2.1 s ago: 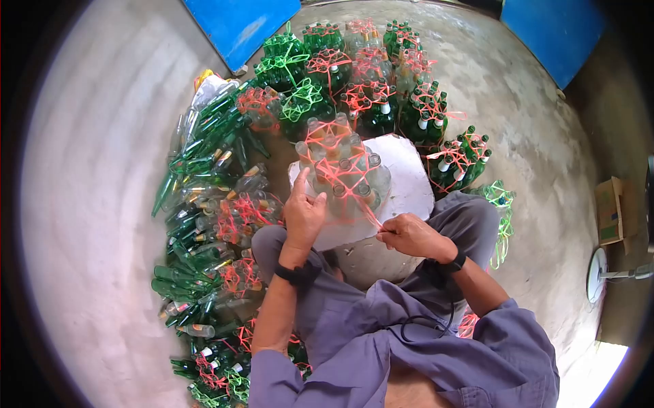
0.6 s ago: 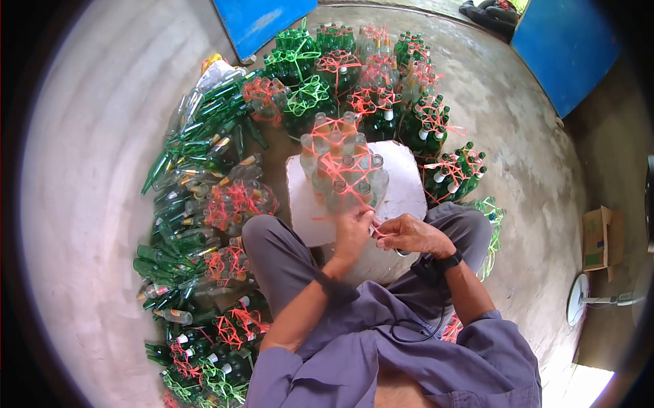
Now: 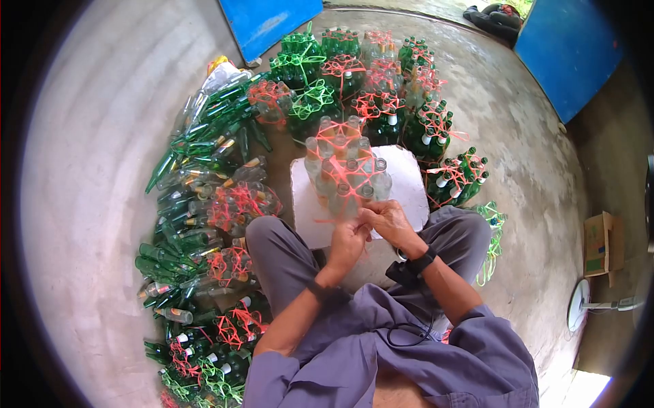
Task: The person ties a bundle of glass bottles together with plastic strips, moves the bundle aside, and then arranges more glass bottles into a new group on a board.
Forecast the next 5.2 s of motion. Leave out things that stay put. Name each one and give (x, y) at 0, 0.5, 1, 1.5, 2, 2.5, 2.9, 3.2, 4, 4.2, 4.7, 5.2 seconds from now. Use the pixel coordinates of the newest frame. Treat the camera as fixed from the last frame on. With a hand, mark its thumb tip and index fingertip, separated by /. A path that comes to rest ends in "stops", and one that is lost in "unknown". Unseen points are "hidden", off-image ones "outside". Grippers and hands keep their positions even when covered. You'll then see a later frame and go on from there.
left hand: (368, 225)/(373, 226) (341, 183)/(336, 182) (340, 168)/(339, 171) (338, 164)/(341, 171) (336, 164)/(336, 168) (328, 167)/(332, 173) (319, 183)/(321, 182) (307, 194)/(310, 191) (289, 281)/(265, 258) (285, 294)/(289, 290) (278, 287)/(285, 281) (279, 278)/(271, 262)
right hand: (362, 213)/(362, 218) (363, 210)/(359, 218) (364, 214)/(361, 221) (369, 214)/(369, 216) (370, 179)/(377, 181) (390, 199)/(391, 203) (412, 195)/(413, 186) (419, 193)/(424, 180) (454, 221)/(455, 206) (456, 222)/(456, 207) (463, 226)/(471, 207) (468, 266)/(456, 259)

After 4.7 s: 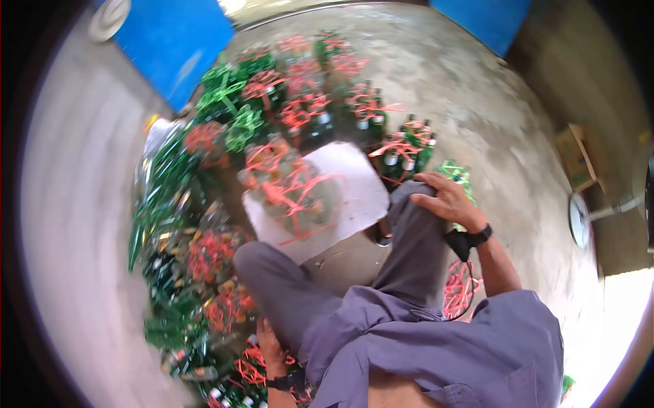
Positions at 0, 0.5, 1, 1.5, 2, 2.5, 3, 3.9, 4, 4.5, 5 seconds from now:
left hand: (268, 319)/(274, 310) (263, 311)/(253, 297) (262, 314)/(255, 303) (268, 349)/(253, 344) (280, 356)/(258, 354) (277, 356)/(257, 354) (278, 357)/(257, 354) (277, 355)/(262, 352) (275, 355)/(258, 353) (277, 356)/(263, 351) (278, 356)/(256, 352)
right hand: (417, 200)/(419, 178) (437, 238)/(426, 233) (434, 235)/(428, 225) (419, 213)/(419, 193) (393, 204)/(399, 178) (392, 199)/(393, 173) (393, 195)/(393, 170) (381, 198)/(385, 175) (380, 199)/(384, 176) (382, 203)/(391, 176) (381, 203)/(390, 175)

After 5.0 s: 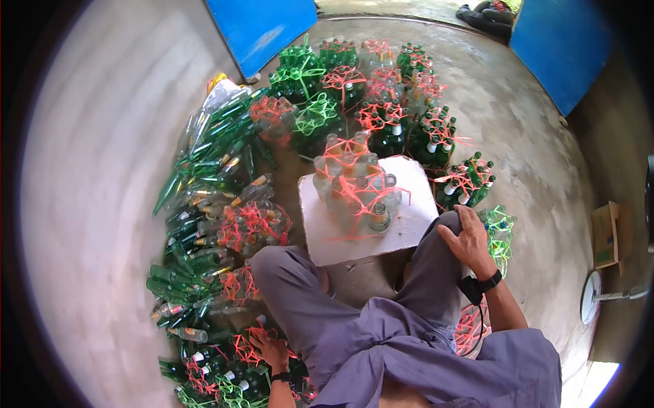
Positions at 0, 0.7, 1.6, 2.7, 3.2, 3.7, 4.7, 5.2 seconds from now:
left hand: (281, 343)/(260, 332) (281, 343)/(263, 335) (267, 339)/(255, 334) (270, 338)/(254, 333) (269, 337)/(254, 333) (263, 339)/(247, 334) (266, 232)/(251, 220) (262, 240)/(249, 222)

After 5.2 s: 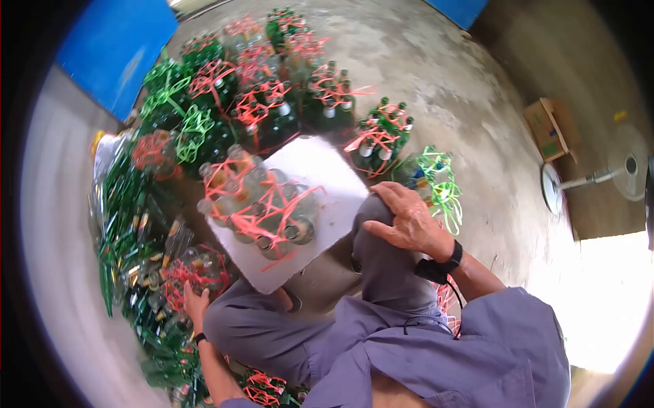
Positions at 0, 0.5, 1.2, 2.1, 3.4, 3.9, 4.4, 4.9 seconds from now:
left hand: (206, 292)/(186, 281) (180, 295)/(181, 287) (220, 297)/(220, 292) (224, 302)/(223, 297) (219, 325)/(216, 322) stops
right hand: (371, 227)/(377, 189) (417, 245)/(412, 232) (411, 270)/(413, 266) (410, 223)/(408, 225) (258, 211)/(227, 199) (261, 217)/(241, 201) (271, 209)/(243, 198) (266, 214)/(242, 204)

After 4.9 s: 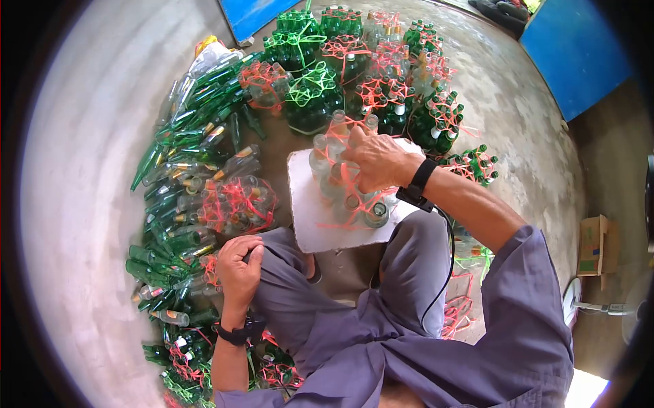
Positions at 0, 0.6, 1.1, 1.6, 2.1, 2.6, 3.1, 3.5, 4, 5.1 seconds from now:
bundle of clear glass bottles tied with red plastic strips: (350, 173) (355, 175) (357, 174) (359, 172) (387, 165) (496, 173) (546, 301) (499, 327) (495, 309) (514, 230)
left hand: (259, 249)/(259, 245) (262, 244)/(263, 242) (264, 244)/(264, 242) (263, 245)/(264, 243) (265, 243)/(265, 241) (268, 241)/(268, 238) (275, 235)/(275, 229) stops
right hand: (367, 179)/(348, 160) (366, 181)/(364, 167) (372, 183)/(374, 172) (373, 181)/(376, 174) (397, 172)/(394, 155) (505, 182)/(513, 177) (550, 312)/(559, 307) (494, 326)/(502, 316) (495, 307)/(500, 300) (527, 241)/(526, 237)

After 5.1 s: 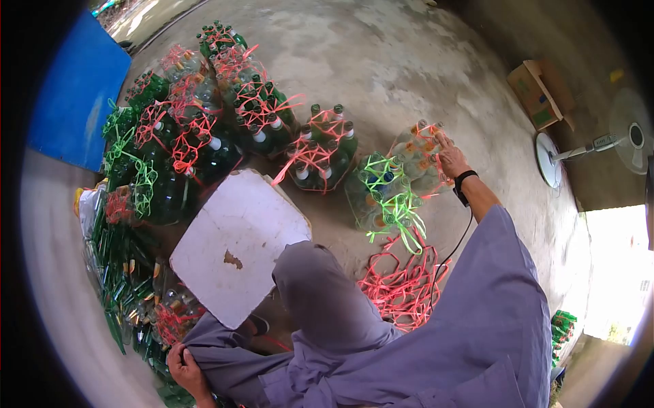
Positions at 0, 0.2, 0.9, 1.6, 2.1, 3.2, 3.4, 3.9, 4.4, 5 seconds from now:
left hand: (184, 353)/(183, 349) (183, 351)/(181, 346) (185, 359)/(182, 355) (188, 375)/(182, 372) (189, 378)/(183, 374) (188, 375)/(182, 371) (188, 374)/(182, 370) (187, 371)/(182, 366) (187, 376)/(180, 371) (195, 383)/(179, 377)
right hand: (446, 159)/(442, 154) (446, 163)/(441, 151) (406, 278)/(407, 271) (302, 265)/(302, 241) (279, 300)/(275, 261) (289, 298)/(285, 257) (311, 308)/(314, 260) (375, 269)/(376, 263) (367, 265)/(359, 262) (374, 270)/(366, 269)

